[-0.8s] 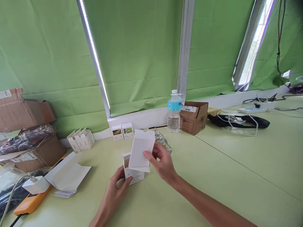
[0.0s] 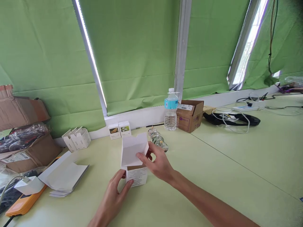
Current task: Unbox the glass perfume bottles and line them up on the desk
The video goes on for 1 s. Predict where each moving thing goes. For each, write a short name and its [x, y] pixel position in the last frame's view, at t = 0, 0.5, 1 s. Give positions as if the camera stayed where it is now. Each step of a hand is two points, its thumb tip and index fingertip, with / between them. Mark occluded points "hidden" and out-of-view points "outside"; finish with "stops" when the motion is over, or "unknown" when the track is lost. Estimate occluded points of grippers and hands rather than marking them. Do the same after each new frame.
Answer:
white folded cardboard insert: [134, 151] [137, 152] [136, 157]
left hand: [132, 180]/[133, 177] [131, 179]/[132, 170] [132, 179]/[132, 175]
right hand: [139, 154]/[142, 153] [142, 153]/[142, 150] [144, 150]/[141, 143]

